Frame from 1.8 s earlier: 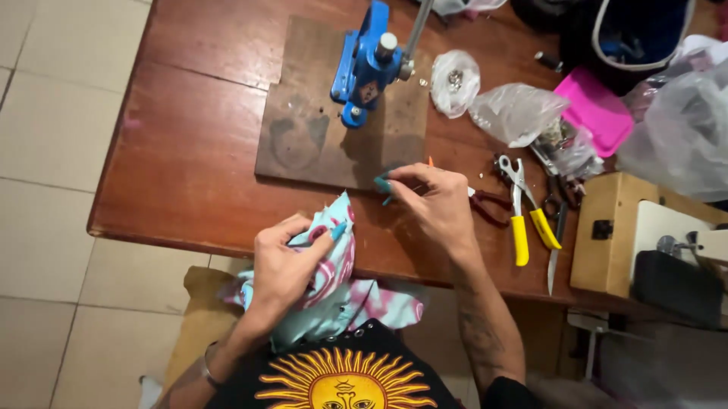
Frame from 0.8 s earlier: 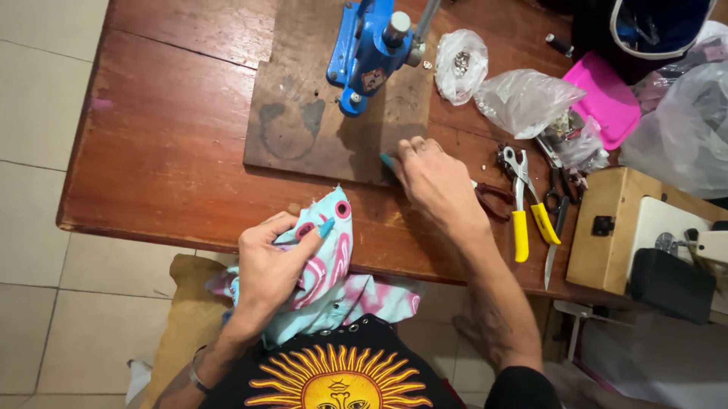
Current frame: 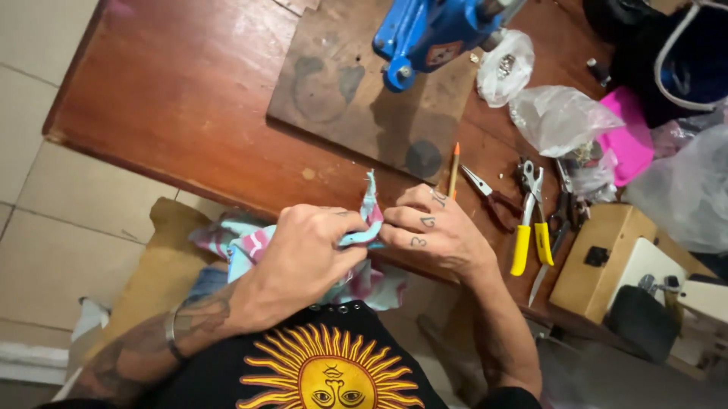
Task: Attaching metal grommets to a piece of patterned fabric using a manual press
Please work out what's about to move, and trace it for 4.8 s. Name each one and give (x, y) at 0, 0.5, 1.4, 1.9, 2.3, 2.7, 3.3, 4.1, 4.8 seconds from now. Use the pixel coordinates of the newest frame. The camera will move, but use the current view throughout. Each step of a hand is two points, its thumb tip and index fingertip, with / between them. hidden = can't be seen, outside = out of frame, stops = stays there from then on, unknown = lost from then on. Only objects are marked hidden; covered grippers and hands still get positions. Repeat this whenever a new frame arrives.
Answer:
light blue fabric with pink pattern: (341, 259) (337, 264) (344, 270) (336, 280) (344, 219) (353, 188) (351, 176) (345, 179) (342, 177)
left hand: (364, 243)/(361, 241) (357, 253)/(357, 249) (369, 267)/(367, 262) (380, 239)/(376, 236) (389, 139)/(394, 137) (398, 62)/(397, 51) (395, 56)/(392, 41) (385, 60)/(378, 45) (382, 59)/(374, 52)
right hand: (387, 247)/(380, 236) (387, 261)/(379, 250) (387, 254)/(384, 250) (424, 235)/(410, 191) (425, 138)/(414, 144) (437, 71)/(431, 78) (436, 67)/(435, 77) (433, 76)/(443, 78) outside

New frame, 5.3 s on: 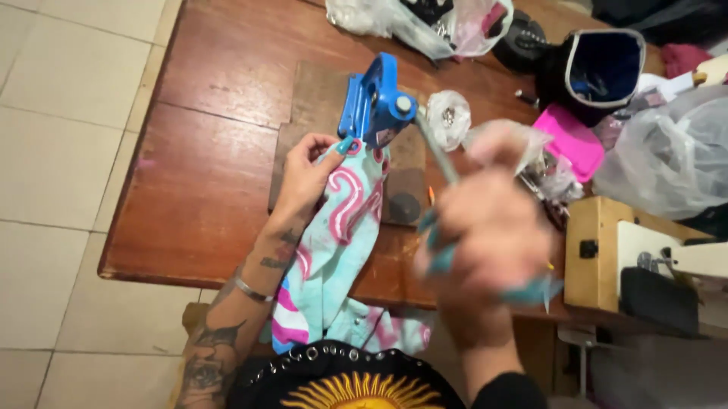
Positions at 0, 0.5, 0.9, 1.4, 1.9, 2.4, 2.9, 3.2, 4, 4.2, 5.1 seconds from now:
light blue fabric with pink pattern: (339, 248) (339, 248) (338, 247) (353, 252) (394, 381) outside outside outside (387, 372) (380, 378) outside
metal lever of the blue press: (441, 159) (448, 145) (449, 41) (426, 77) stops
left hand: (349, 150)/(342, 147) (347, 148)/(343, 144) (333, 139)/(339, 135) (346, 164)/(353, 152) (421, 344)/(428, 310) outside outside outside (405, 382)/(401, 327) (391, 344)/(413, 323) outside
right hand: (508, 243)/(460, 273) (480, 221)/(462, 270) (455, 75)/(440, 74) (412, 153)/(412, 137) (463, 335)/(447, 324) outside outside outside/(460, 405) (428, 364)/(407, 354) (434, 350)/(417, 343) outside

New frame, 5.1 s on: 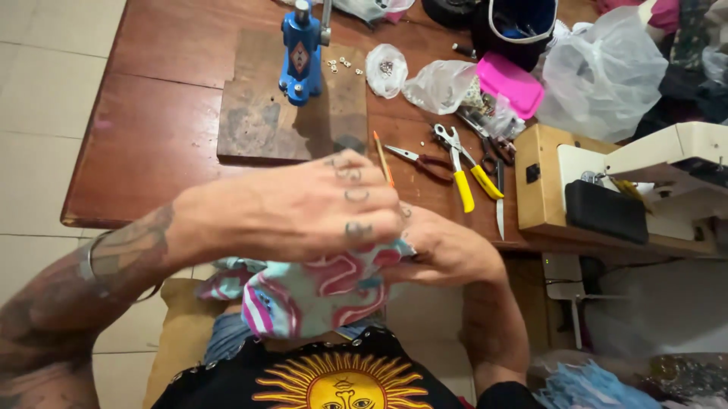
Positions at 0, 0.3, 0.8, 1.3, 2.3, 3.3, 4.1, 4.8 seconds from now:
light blue fabric with pink pattern: (318, 290) (321, 298) (305, 259) (305, 210) (293, 219) (286, 218) (281, 230) (283, 214)
larger clear bag of metal fasteners: (438, 86) (438, 86) (438, 86) (438, 86) (426, 62) (420, 73) (418, 90) (413, 76)
left hand: (366, 240)/(379, 240) (319, 227)/(332, 236) (326, 235)/(312, 227) (302, 171)/(299, 166) (288, 183)/(284, 177) (286, 179)/(281, 174) (282, 184)/(277, 180) (280, 189)/(275, 170)
right hand: (379, 278)/(358, 262) (399, 283)/(381, 276) (336, 241)/(337, 229) (377, 159)/(369, 142) (419, 85)/(438, 76) (404, 78)/(412, 68) (423, 84)/(429, 88) (412, 89)/(412, 77)

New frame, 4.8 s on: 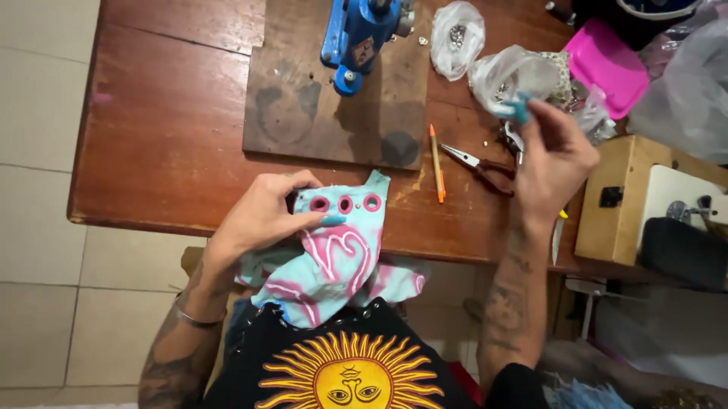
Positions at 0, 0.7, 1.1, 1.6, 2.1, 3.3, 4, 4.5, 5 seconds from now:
light blue fabric with pink pattern: (330, 256) (337, 265) (337, 273) (337, 279) (333, 280) (343, 279) (346, 285) stops
small metal rivet post: (511, 101) (340, 197) hidden hidden hidden hidden hidden hidden hidden
left hand: (328, 224)/(322, 197) (341, 224)/(333, 215) (343, 223)/(329, 215) (351, 229)/(331, 223) (344, 232)/(330, 224) (357, 236)/(339, 215) (353, 255)/(345, 228) (351, 260)/(346, 235) (356, 254)/(351, 231)
right hand: (512, 114)/(519, 101) (341, 185)/(339, 184) (346, 206)/(345, 203) (351, 219)/(345, 218) (344, 225)/(341, 222) (355, 228)/(355, 228) (354, 237)/(356, 241) (358, 247)/(358, 248) (355, 244)/(351, 240)

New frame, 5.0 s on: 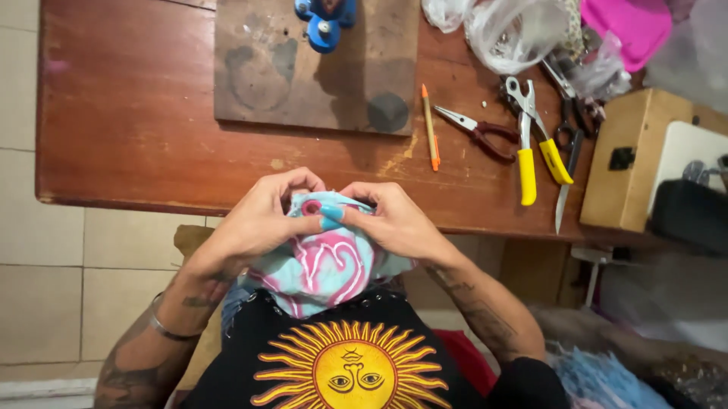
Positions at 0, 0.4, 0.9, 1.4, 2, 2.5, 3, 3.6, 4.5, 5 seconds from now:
light blue fabric with pink pattern: (324, 261) (307, 258) (311, 257) (314, 260) (317, 256) (321, 243) (326, 226) (327, 223) (323, 221) (326, 227)
left hand: (334, 224)/(328, 200) (322, 215)/(313, 217) (332, 216)/(322, 220) (327, 216)/(323, 210) (333, 204)/(328, 206) (337, 177)/(330, 181) (343, 164)/(331, 165) (354, 165)/(340, 165) (352, 164)/(341, 149) (355, 168)/(347, 151)
right hand: (332, 213)/(328, 209) (329, 200)/(327, 196) (332, 196)/(329, 198) (333, 198)/(334, 198) (336, 193)/(337, 188) (341, 165)/(354, 157) (338, 147)/(363, 105) (344, 144)/(356, 115) (347, 143)/(363, 124) (347, 143)/(355, 128)

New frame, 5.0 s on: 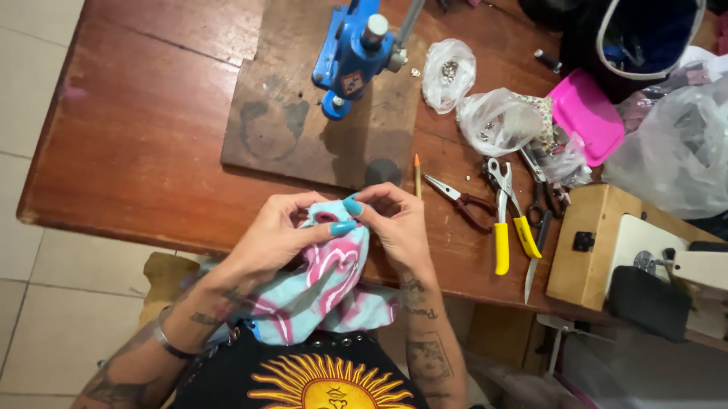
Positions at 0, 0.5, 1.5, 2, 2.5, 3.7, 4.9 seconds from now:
light blue fabric with pink pattern: (318, 281) (312, 264) (292, 288) (301, 291) (312, 289) (304, 291) (304, 292)
small metal rivet cap: hidden hidden hidden (356, 243) (344, 268) (341, 274) (340, 280)
left hand: (354, 230)/(348, 212) (317, 214)/(310, 206) (293, 225)/(291, 216) (322, 248)/(319, 226) (317, 293)/(336, 263) (327, 296)/(340, 269) (321, 305)/(335, 275)
right hand: (348, 203)/(357, 190) (463, 120)/(466, 117) (469, 68)/(481, 73) (368, 253)/(364, 246) (343, 277)/(356, 268) (345, 281)/(352, 269) (343, 289)/(348, 276)

